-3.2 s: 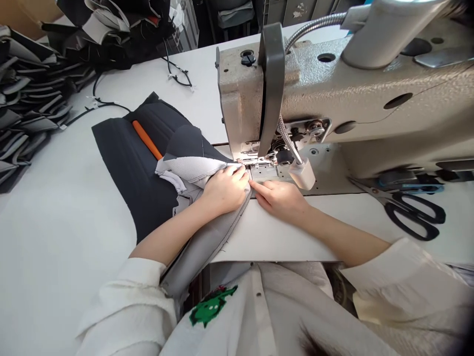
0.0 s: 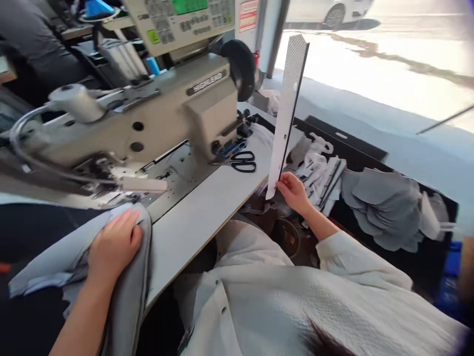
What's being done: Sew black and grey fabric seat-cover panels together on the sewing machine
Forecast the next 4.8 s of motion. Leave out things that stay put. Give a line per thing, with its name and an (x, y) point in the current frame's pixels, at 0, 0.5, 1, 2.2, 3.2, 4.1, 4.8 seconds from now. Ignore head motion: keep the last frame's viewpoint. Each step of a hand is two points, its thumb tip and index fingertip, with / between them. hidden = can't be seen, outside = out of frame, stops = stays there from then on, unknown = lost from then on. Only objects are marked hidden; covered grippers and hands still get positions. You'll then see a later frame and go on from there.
large black seat-cover panel with orange stripe: (63, 269) (18, 284) (25, 272) (25, 264) (29, 264) (28, 256) (19, 273)
long white strip with black edge: (287, 117) (196, 239) (187, 235) (127, 301) (174, 269) (128, 287) (116, 259)
left hand: (138, 225)/(140, 210) (127, 220)/(135, 213) (141, 221)/(139, 208) (122, 222)/(130, 213) (140, 217)/(133, 200) (128, 221)/(136, 209) (125, 212)/(132, 205)
right hand: (276, 182)/(280, 184) (226, 246)/(236, 254) (193, 251)/(204, 268) (151, 216)/(144, 214) (152, 219)/(156, 218) (149, 215)/(143, 209) (144, 242)/(146, 242)

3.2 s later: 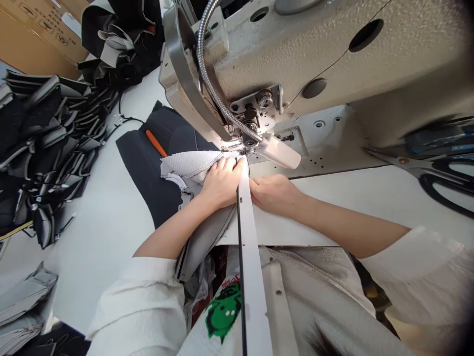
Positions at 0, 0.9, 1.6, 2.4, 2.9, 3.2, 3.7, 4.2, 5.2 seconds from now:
large black seat-cover panel with orange stripe: (174, 176) (175, 170) (170, 179) (169, 178) (168, 198) (171, 191) (172, 176) (169, 168) (161, 139)
long white strip with black edge: (250, 252) (214, 235) (214, 207) (219, 197) (244, 195) (244, 180) (243, 167) (240, 161) (212, 136)
left hand: (242, 180)/(242, 159) (233, 180)/(242, 170) (235, 171)/(240, 164) (227, 196)/(236, 180) (243, 200)/(248, 180) (240, 204)/(248, 187) (245, 209)/(248, 190) (242, 189)/(245, 179) (230, 162)/(239, 158)
right hand: (251, 190)/(253, 189) (249, 183)/(245, 172) (240, 212)/(238, 210) (198, 243)/(196, 233) (236, 255)/(228, 249) (246, 242)/(234, 235) (244, 226)/(245, 218) (254, 202)/(248, 198) (247, 190)/(240, 181)

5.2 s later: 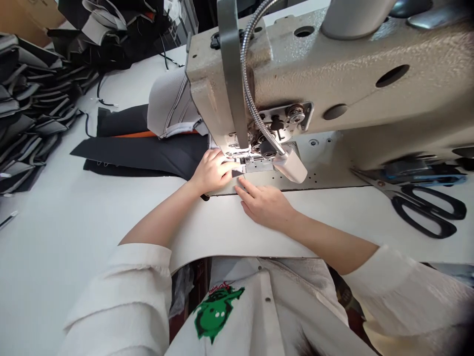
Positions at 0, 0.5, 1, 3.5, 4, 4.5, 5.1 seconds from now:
large black seat-cover panel with orange stripe: (156, 133) (153, 133) (151, 134) (119, 245) (62, 278) (64, 278) (61, 267)
long white strip with black edge: (211, 138) (212, 128) (212, 127) hidden hidden hidden hidden
left hand: (228, 167)/(237, 164) (226, 163)/(236, 161) (197, 176)/(186, 153) (77, 208)/(72, 198) unknown
right hand: (244, 199)/(237, 188) (246, 198)/(238, 189) (248, 200)/(236, 200) (142, 202)/(134, 186) (107, 216)/(93, 205) (104, 215)/(95, 205) (127, 227)/(117, 223)

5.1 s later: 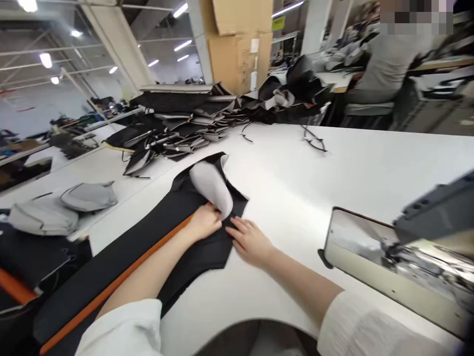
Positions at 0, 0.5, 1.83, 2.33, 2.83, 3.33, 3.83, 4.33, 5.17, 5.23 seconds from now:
curved black panel with grey backing: (211, 186) (330, 309) hidden hidden (342, 270) (287, 253) (308, 274) (321, 267) stops
small grey and black fabric piece: hidden hidden hidden hidden (324, 347) (326, 281) (351, 311) (374, 314) (382, 315) (383, 314)
left hand: (215, 211)/(212, 213) (246, 243)/(258, 229) unknown
right hand: (238, 241)/(229, 230) (368, 319)/(351, 312) unknown

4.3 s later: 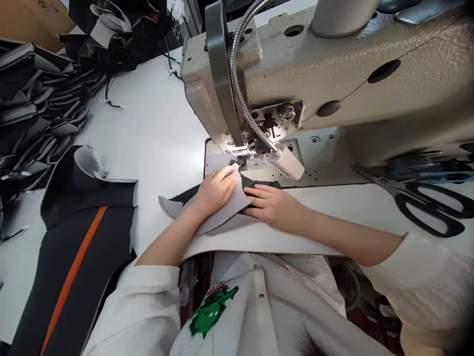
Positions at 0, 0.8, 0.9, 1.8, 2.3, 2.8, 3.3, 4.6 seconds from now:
curved black panel with grey backing: (193, 197) (195, 194) (195, 193) (196, 194) (198, 188) (196, 167) (192, 139) (191, 124)
small grey and black fabric piece: (231, 203) (237, 198) (237, 197) (239, 199) (242, 194) (233, 199) (213, 178) (208, 163)
left hand: (234, 182)/(238, 173) (241, 177)/(243, 167) (241, 176)/(243, 166) (240, 177)/(242, 168) (240, 170)/(242, 168) (252, 201)/(250, 176) (235, 179)/(246, 172) (237, 173)/(242, 174)
right hand: (254, 209)/(242, 211) (269, 195)/(252, 201) (270, 194)/(252, 201) (260, 213)/(251, 205) (261, 207)/(250, 202) unknown

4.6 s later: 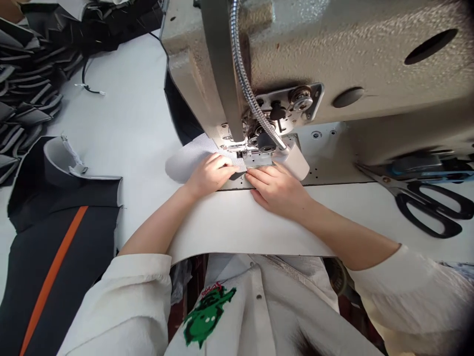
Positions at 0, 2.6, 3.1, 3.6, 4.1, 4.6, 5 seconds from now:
curved black panel with grey backing: (180, 114) (133, 157) (132, 166) (163, 155) (161, 156) (168, 184) (170, 181)
small grey and black fabric piece: (200, 160) (162, 208) (162, 213) (177, 199) (182, 198) (214, 216) (213, 216)
white tape with grey stripes: hidden hidden (313, 328) (278, 266) (251, 232) (250, 235) (252, 236)
left hand: (233, 170)/(238, 171) (213, 195)/(216, 176) outside/(255, 332) (239, 201)/(236, 190) (209, 206)/(215, 180) (227, 194)/(229, 178) (225, 192)/(226, 173)

